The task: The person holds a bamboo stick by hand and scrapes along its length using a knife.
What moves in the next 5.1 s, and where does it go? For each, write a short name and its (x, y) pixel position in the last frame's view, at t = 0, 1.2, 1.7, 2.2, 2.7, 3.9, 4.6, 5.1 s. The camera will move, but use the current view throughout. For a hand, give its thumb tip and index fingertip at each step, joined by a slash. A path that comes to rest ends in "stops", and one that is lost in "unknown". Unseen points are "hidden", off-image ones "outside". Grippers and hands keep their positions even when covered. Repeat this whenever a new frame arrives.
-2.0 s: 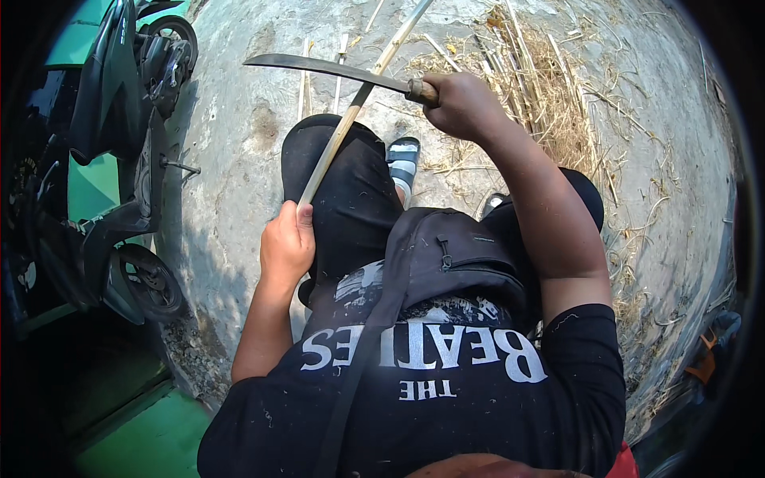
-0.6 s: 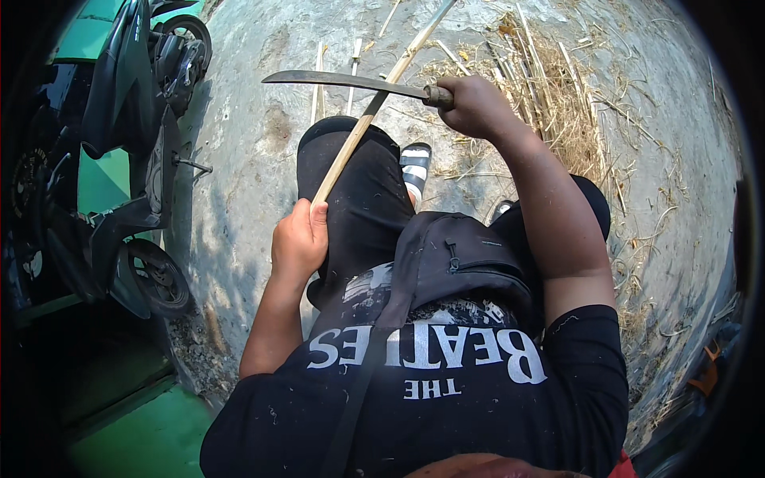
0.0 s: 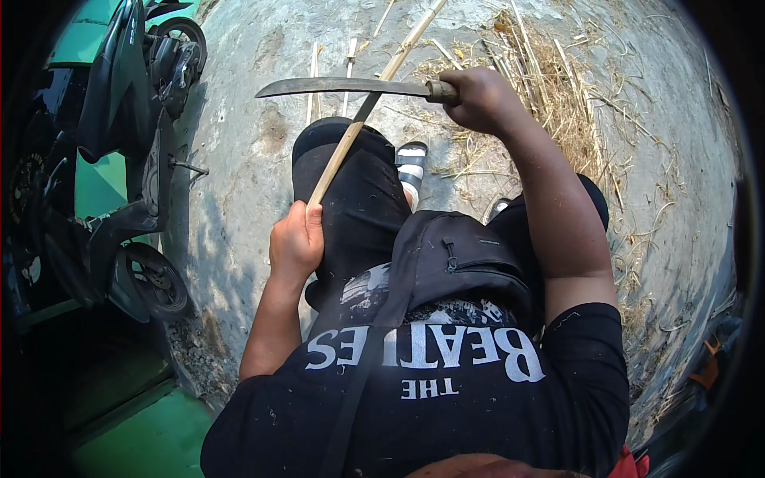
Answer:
long bamboo stick: (361, 116) (365, 111) (363, 108) (368, 105) (376, 103) (369, 84) (389, 86) (390, 85)
long knife with wooden handle: (356, 85) (353, 97) (350, 77) (334, 129) (360, 91) (356, 102) (375, 94) (388, 60)
left hand: (319, 204)/(308, 223) (323, 203)/(309, 218) (321, 203)/(308, 218) (319, 204)/(306, 219) (317, 202)/(305, 218) (291, 223)/(285, 238) (306, 216)/(302, 227) (312, 211)/(304, 222)
right hand: (448, 95)/(448, 92) (432, 113)/(433, 107) (429, 106)/(432, 103) (426, 112)/(429, 109) (443, 87)/(449, 88) (450, 95)/(447, 91) (462, 110)/(459, 102) (465, 99)/(465, 93)

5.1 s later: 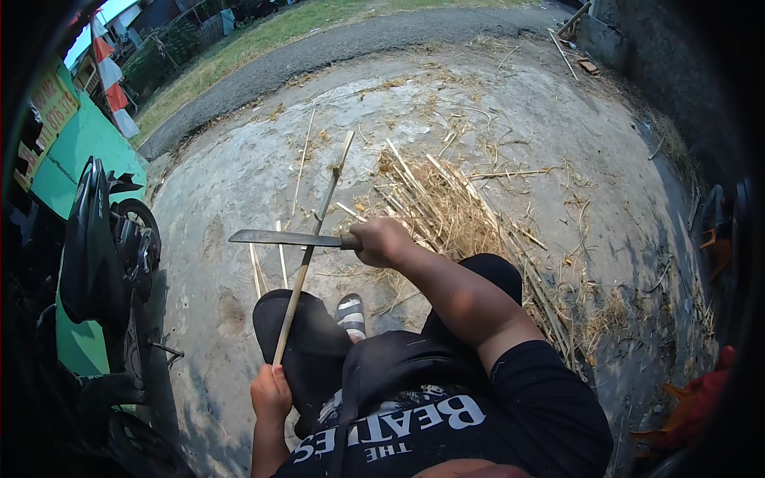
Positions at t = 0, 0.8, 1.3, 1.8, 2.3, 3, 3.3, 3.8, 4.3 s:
long knife with wooden handle: (299, 239) (306, 214) (300, 223) (298, 273) (309, 281) (317, 216) (303, 292) (297, 289) (293, 283)
left hand: (279, 366)/(276, 377) (281, 363)/(276, 374) (275, 362)/(273, 374) (275, 367)/(275, 380) (289, 365)/(287, 376) (276, 373)/(274, 382) (280, 372)/(276, 381) (279, 378)/(275, 387) (271, 383)/(270, 392)
right hand: (360, 247)/(359, 243) (362, 235)/(365, 232) (357, 232)/(359, 228) (357, 247)/(362, 244) (366, 246)/(372, 244) (366, 226)/(372, 226) (354, 249)/(361, 246) stops

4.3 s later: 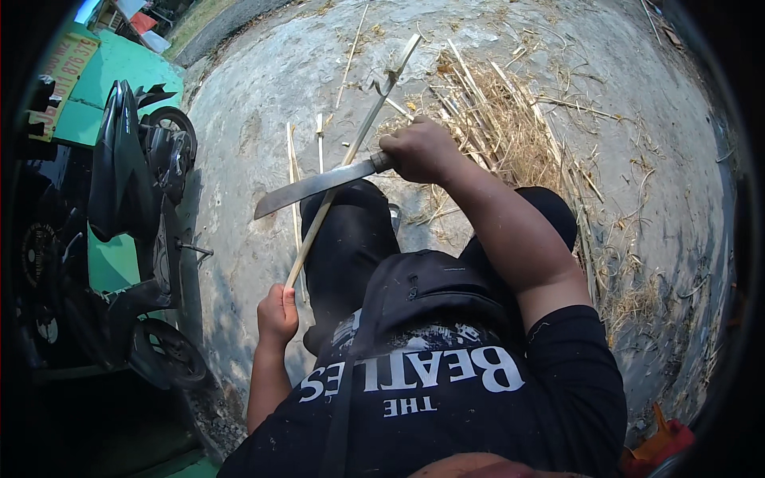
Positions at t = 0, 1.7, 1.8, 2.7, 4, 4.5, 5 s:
long bamboo stick: (344, 164) (338, 170) (336, 171) (336, 174) (339, 172) (332, 172) (332, 179)
long knife with wooden handle: (323, 182) (341, 155) (354, 112) (358, 89) (352, 99) (333, 124) (324, 166)
left hand: (287, 290)/(286, 298) (288, 287)/(281, 301) (286, 289)/(278, 303) (282, 296)/(277, 309) (293, 286)/(288, 302) (294, 287)/(290, 304) (302, 282)/(296, 298)
right hand: (395, 150)/(399, 146) (414, 126)/(420, 121) (421, 115)/(428, 111) (419, 124)/(425, 117) (417, 137)/(415, 130) (406, 146)/(404, 141) (402, 165)/(398, 158)

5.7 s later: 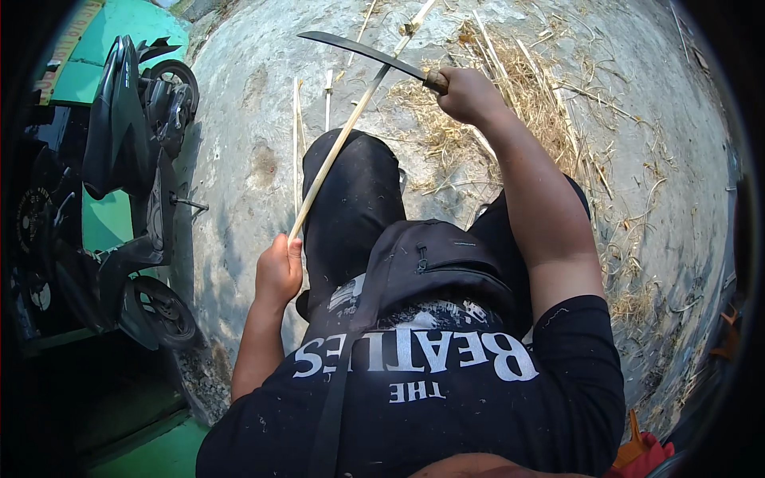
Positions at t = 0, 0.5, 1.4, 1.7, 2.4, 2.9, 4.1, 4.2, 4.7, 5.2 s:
long knife with wooden handle: (375, 54) (377, 49) (378, 49) (345, 84) (383, 47) (352, 73) (322, 139) (335, 103) (333, 99) (318, 143)
left hand: (298, 238)/(291, 253) (300, 238)/(291, 251) (299, 239)/(288, 251) (306, 238)/(296, 251) (302, 237)/(291, 251) (309, 236)/(298, 249) (312, 228)/(300, 241) (313, 224)/(301, 237) stops
right hand: (442, 92)/(439, 88) (440, 98)/(436, 95) (438, 98)/(436, 91) (419, 113)/(415, 108) (437, 101)/(436, 94) (422, 113)/(420, 108) (402, 134)/(406, 125) (415, 118)/(413, 114) (413, 115)/(413, 112) (396, 131)/(397, 127)

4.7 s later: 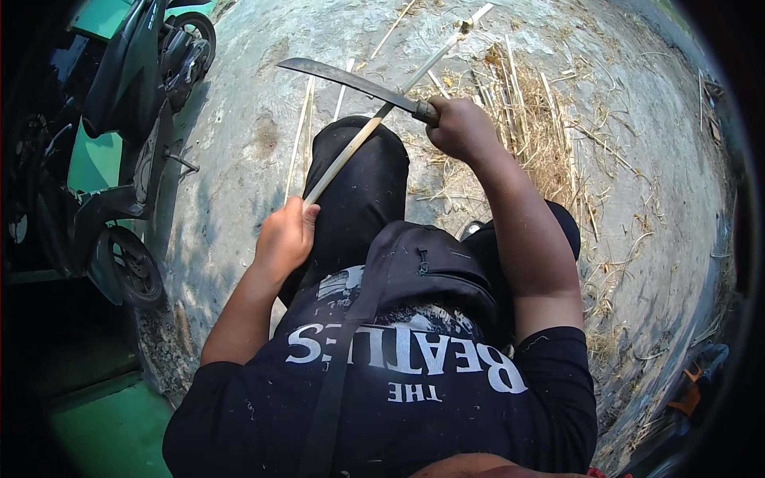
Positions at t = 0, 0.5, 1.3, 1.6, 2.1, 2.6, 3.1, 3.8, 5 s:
long bamboo stick: (382, 112) (377, 113) (386, 102) (394, 103) (387, 105) (377, 99) (384, 93) (390, 107) (393, 96)
long knife with wooden handle: (361, 85) (335, 124) (408, 46) (423, 39) (421, 47) (441, 38) (357, 124) (381, 75) (396, 69)
left hand: (317, 206)/(300, 217) (317, 206)/(300, 216) (317, 203)/(302, 213) (317, 203)/(303, 212) (300, 203)/(286, 218) (294, 206)/(283, 221) (297, 204)/(292, 217) (310, 201)/(299, 212) (313, 193)/(304, 206)
right hand: (435, 121)/(435, 118) (415, 132)/(416, 128) (456, 105)/(459, 101) (463, 101)/(463, 96) (467, 107)/(468, 106) (470, 104)/(470, 101) (442, 126)/(444, 122) (447, 119)/(450, 111) (460, 114)/(465, 109)

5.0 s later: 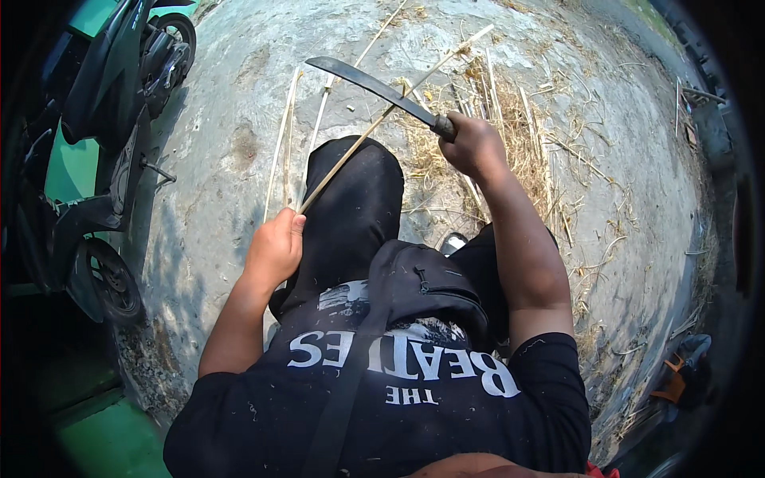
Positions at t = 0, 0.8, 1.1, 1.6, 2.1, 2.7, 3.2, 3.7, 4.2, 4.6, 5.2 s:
long bamboo stick: (380, 118) (406, 117) (391, 117) (383, 131) (396, 116) (402, 142) (404, 137) (407, 133) (396, 129) (389, 134) (383, 142)
long knife with wooden handle: (382, 91) (413, 97) (331, 171) (377, 114) (463, 60) (443, 98) (465, 82) (486, 71) (435, 73) (388, 105) (363, 130)
left hand: (302, 216)/(292, 228) (311, 215)/(305, 222) (305, 211)/(300, 219) (299, 222)/(289, 229) (295, 217)/(283, 225) (289, 233)/(283, 241) (297, 231)/(286, 239) (300, 232)/(293, 241) (303, 233)/(294, 239) (306, 226)/(297, 231) (303, 230)/(292, 237)
right hand: (444, 136)/(449, 131) (469, 153)/(473, 148) (412, 181)/(417, 177) (454, 142)/(460, 142) (489, 122)/(488, 119) (493, 153)/(491, 148) (503, 148)/(505, 141) (524, 136)/(527, 135) (480, 143)/(478, 136) (448, 164)/(449, 155) (441, 166)/(443, 158)

